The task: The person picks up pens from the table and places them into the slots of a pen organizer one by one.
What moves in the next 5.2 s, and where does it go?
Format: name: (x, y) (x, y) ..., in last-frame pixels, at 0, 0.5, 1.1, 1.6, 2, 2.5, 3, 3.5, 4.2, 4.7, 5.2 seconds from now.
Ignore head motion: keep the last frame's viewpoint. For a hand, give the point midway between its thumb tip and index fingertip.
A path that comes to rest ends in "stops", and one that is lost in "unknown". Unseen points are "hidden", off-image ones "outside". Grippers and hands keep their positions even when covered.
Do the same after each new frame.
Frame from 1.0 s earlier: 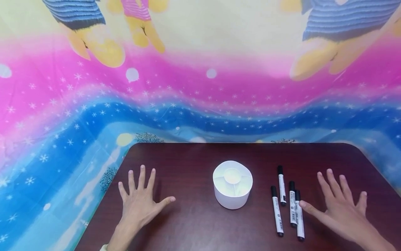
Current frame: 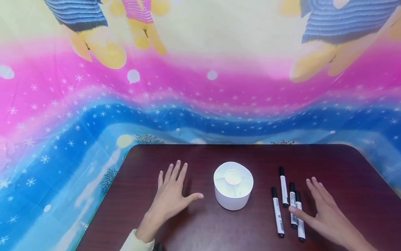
white marker with black cap: (300, 218) (300, 218) (300, 218) (300, 218) (300, 218) (300, 217) (307, 215) (298, 193) (279, 175) (270, 166) (263, 162)
left hand: (195, 179) (206, 180) (216, 180) (220, 181) (222, 180) stops
right hand: (304, 192) (306, 195) (307, 199) (306, 201) (302, 205) (300, 209) (308, 208) (303, 187) (283, 170) (274, 162) (267, 158)

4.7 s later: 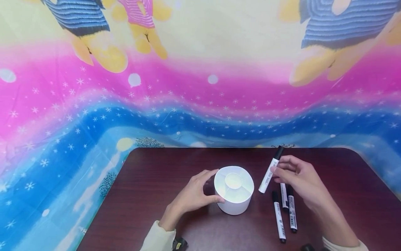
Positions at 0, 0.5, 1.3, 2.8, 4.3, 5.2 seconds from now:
white marker with black cap: (271, 169) (264, 165) (257, 168) (222, 170) stops
right hand: (275, 166) (268, 162) (261, 162) (276, 167) (294, 201) (297, 200)

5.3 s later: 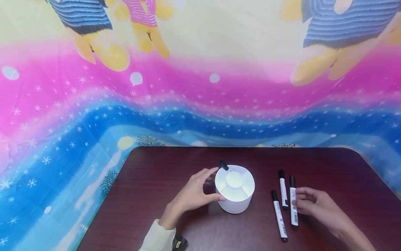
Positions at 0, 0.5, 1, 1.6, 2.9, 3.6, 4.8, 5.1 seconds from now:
white marker with black cap: (293, 201) (272, 169) (259, 166) (255, 169) (225, 167) stops
right hand: (295, 195) (275, 168) (263, 162) (260, 163) (261, 161) (268, 163) (290, 173) (291, 177)

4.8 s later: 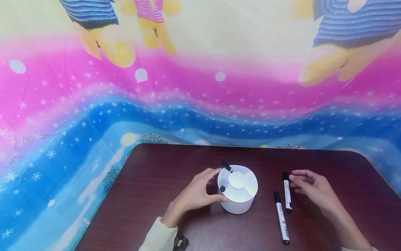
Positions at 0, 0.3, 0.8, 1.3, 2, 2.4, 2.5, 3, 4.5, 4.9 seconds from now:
white marker with black cap: (287, 192) (287, 192) (287, 192) (286, 192) (284, 181) (277, 172) (274, 170) (260, 163) (258, 157) (257, 161)
right hand: (294, 175) (295, 179) (293, 183) (289, 184) (287, 175) (280, 168) (276, 167) (268, 162) (265, 161) (263, 162)

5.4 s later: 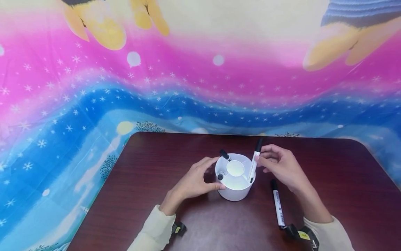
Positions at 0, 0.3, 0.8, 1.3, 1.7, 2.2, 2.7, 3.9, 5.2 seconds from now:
white marker with black cap: (255, 161) (254, 162) (250, 165) (223, 155) stops
white marker with black cap: (278, 205) (278, 205) (278, 205) (278, 205) (278, 205) (278, 205) (278, 205) (279, 203) (275, 166)
right hand: (259, 155) (258, 157) (257, 156) (266, 152) (278, 160) (283, 174) (283, 185) (277, 192) (279, 156)

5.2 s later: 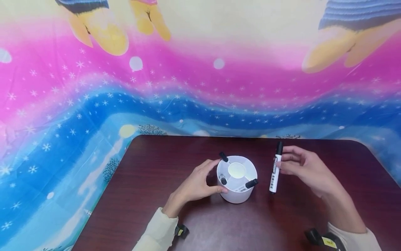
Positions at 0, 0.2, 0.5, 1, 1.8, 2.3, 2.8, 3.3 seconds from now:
white marker with black cap: (276, 167) (275, 159) (270, 153) (266, 154) (262, 155) (261, 156) (259, 157) (256, 160)
right hand: (280, 158) (281, 150) (276, 145) (271, 146) (269, 146) (267, 146) (265, 147) (261, 150)

